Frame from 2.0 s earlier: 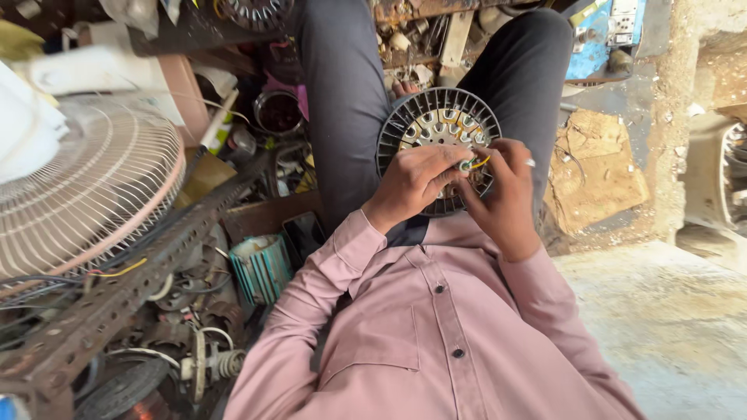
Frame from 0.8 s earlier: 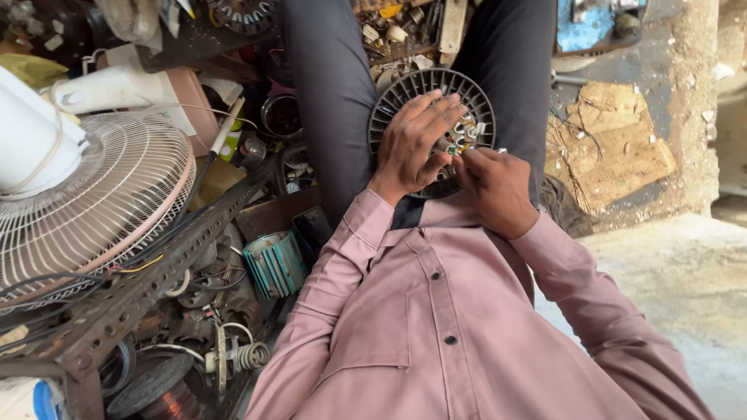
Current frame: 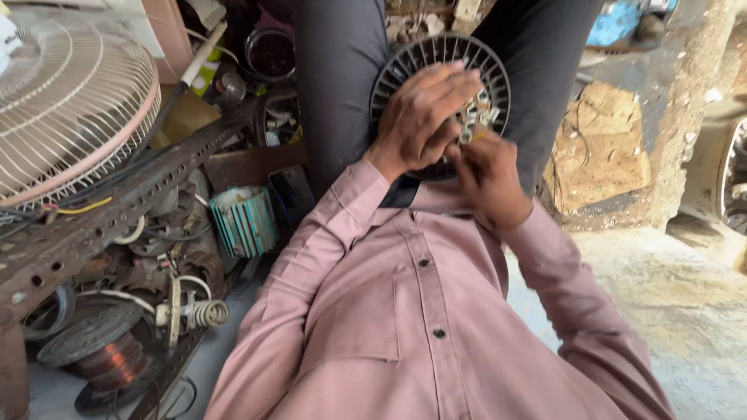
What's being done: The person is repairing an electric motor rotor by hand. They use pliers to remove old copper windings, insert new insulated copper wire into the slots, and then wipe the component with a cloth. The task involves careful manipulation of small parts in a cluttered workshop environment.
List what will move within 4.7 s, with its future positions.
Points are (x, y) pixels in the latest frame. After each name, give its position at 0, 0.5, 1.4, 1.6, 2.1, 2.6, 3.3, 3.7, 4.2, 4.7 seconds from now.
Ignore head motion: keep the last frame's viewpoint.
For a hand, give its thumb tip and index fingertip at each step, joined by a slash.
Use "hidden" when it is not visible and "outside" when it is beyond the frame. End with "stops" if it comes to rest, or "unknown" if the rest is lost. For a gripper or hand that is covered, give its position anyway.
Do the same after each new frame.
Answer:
short yellow wire: (474, 136) (466, 142) (467, 137) (467, 137) (491, 123) (516, 108) hidden hidden hidden hidden
short green wire: (462, 126) (462, 126) (462, 126) (462, 126) hidden hidden (461, 136) (474, 131) (174, 99) hidden
left hand: (462, 134)/(480, 82) (469, 128)/(482, 80) (454, 126)/(446, 115) (459, 134)/(447, 117) (468, 125)/(471, 109) (472, 129)/(482, 105) (473, 122)/(473, 113) (465, 115)/(468, 106) (133, 88)/(148, 91) (507, 180)/(518, 146)
right hand: (453, 151)/(469, 163) (461, 160)/(464, 161) (573, 175)/(583, 184) (545, 161)/(551, 151) (501, 131)/(501, 133) (513, 130)/(513, 109) (600, 174)/(620, 165) (499, 155)/(512, 141) (475, 176)/(473, 165) (633, 180)/(651, 165)

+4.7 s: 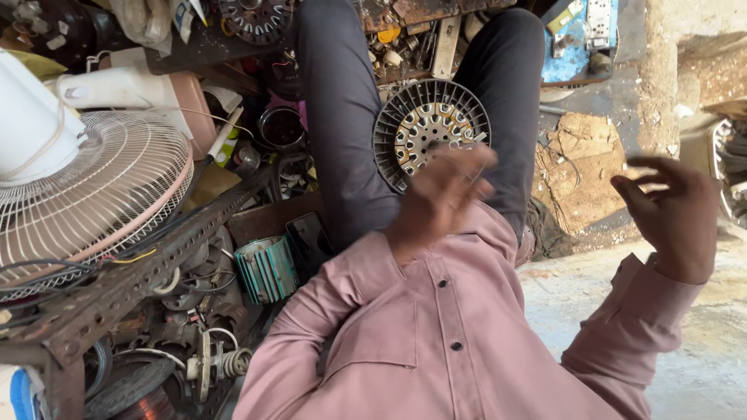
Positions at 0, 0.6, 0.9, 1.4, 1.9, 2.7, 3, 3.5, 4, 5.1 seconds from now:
slotted metal motor core with shaft: (434, 138) (423, 142) (396, 130) (390, 123) (390, 119) (391, 102) (397, 116) (398, 117) (410, 105) (403, 103)
left hand: (491, 189)/(494, 158) (417, 90)/(422, 95) (388, 102)/(399, 97) (395, 123)/(403, 107) (403, 120)/(406, 100) (400, 94)/(406, 87) (391, 116)/(402, 104) (403, 125)/(411, 106) (400, 98)/(407, 79) (392, 96)/(401, 89)
right hand: (612, 183)/(625, 168) (456, 124)/(446, 109) (410, 131)/(408, 107) (407, 126)/(396, 94) (399, 124)/(393, 94) (410, 115)/(411, 86) (410, 114)/(410, 87) (409, 119)/(410, 90) (417, 119)/(421, 93) (415, 114)/(422, 92)

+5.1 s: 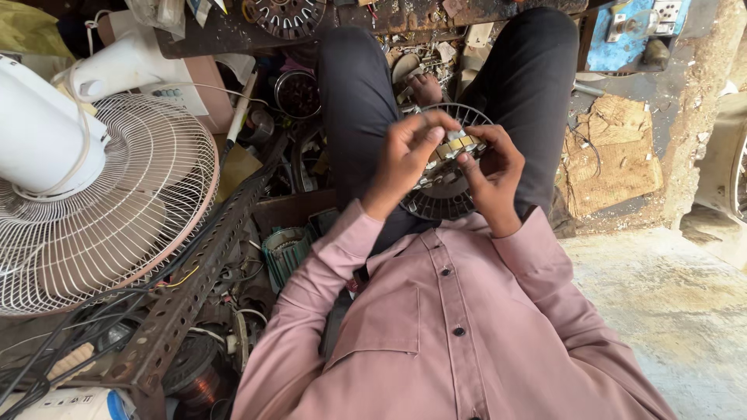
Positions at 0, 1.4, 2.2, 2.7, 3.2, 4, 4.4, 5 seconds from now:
left hand: (434, 127)/(445, 121) (438, 118)/(448, 104) (450, 144)/(454, 133) (445, 138)/(458, 132) (441, 150)/(447, 131) (448, 145)/(455, 130) (449, 150)/(449, 128) (428, 105)/(436, 91)

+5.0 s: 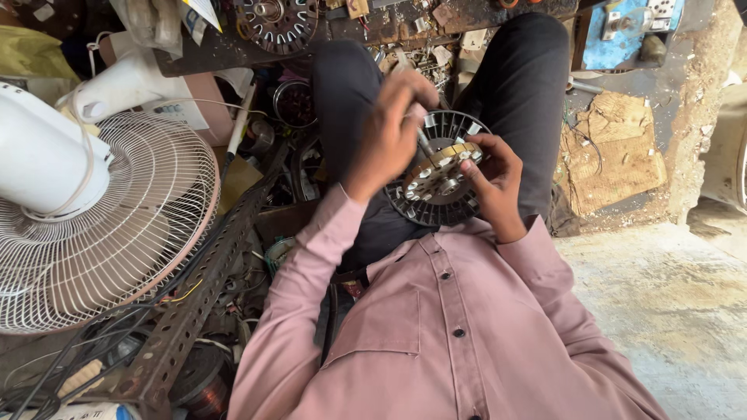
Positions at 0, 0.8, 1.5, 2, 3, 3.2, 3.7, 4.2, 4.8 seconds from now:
slotted metal motor core with shaft: (442, 170) (473, 177) (440, 169) (444, 168) (425, 160) (428, 162) (438, 165) stops
left hand: (422, 111)/(430, 97) (469, 156)/(472, 148) (443, 142)/(443, 135) (433, 149)/(447, 142) (417, 138)/(424, 129) (425, 121)/(429, 110) (417, 149)/(438, 141) (437, 143)/(441, 121) (437, 147)/(443, 131)
right hand: (460, 162)/(468, 137) (477, 174)/(484, 152) (456, 169)/(472, 139) (449, 162)/(475, 138) (443, 159)/(452, 134) (453, 164)/(458, 137) (446, 163)/(456, 144) (447, 167)/(455, 140) (449, 156)/(466, 145)

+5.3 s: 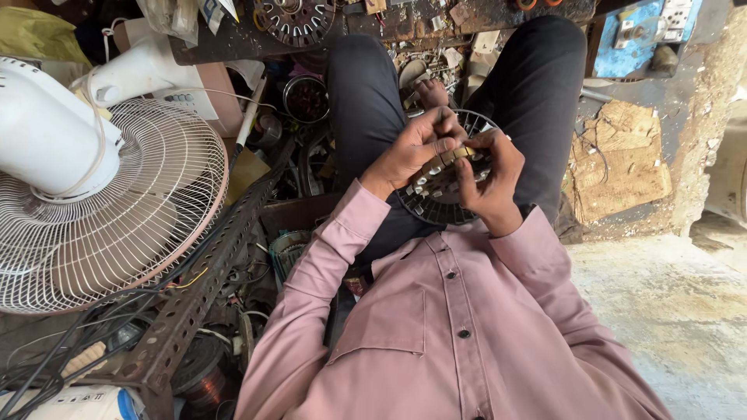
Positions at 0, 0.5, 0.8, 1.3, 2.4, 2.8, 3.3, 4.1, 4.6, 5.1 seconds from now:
slotted metal motor core with shaft: (445, 169) (459, 164) (447, 167) (449, 169) (456, 169) (459, 165) (448, 167) (464, 166) (456, 168) (453, 168)
left hand: (453, 140)/(442, 133) (445, 145)/(462, 136) (438, 147)/(446, 135) (450, 153)/(456, 133) (419, 93)/(422, 82) (447, 145)/(459, 134) (451, 143)/(454, 137) (453, 121)/(458, 115) (443, 145)/(448, 135) (436, 107)/(434, 90)
right hand: (461, 158)/(474, 147) (464, 160)/(476, 147) (453, 163)/(466, 149) (468, 157)/(480, 148) (481, 157)/(487, 136) (466, 162)/(477, 147) (453, 159)/(475, 145) (477, 158)/(479, 141) (456, 157)/(485, 127) (475, 158)/(484, 135)

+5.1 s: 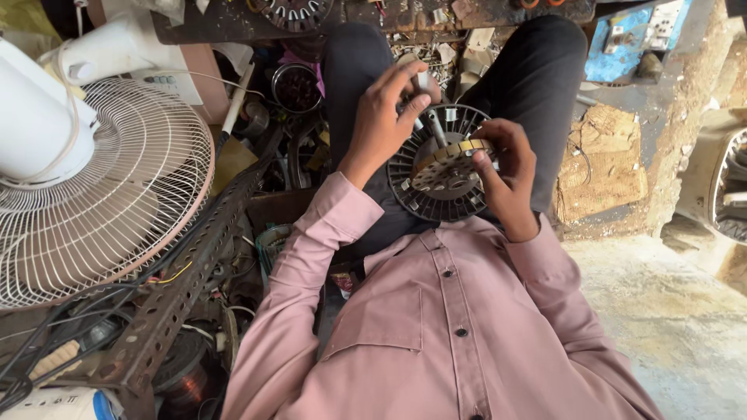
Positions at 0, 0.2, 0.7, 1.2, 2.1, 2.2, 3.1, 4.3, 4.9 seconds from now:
left hand: (435, 102)/(434, 84) (454, 132)/(465, 123) (436, 144)/(442, 135) (445, 145)/(450, 132) (445, 141)/(460, 131) (435, 142)/(447, 134) (450, 132)/(458, 114) (455, 139)/(445, 134) (460, 135)/(467, 123)
right hand: (473, 156)/(482, 132) (471, 152)/(475, 141) (450, 157)/(464, 142) (453, 160)/(470, 143) (460, 155)/(472, 142) (454, 156)/(470, 140) (475, 152)/(480, 139) (449, 157)/(463, 141) (474, 151)/(477, 138)

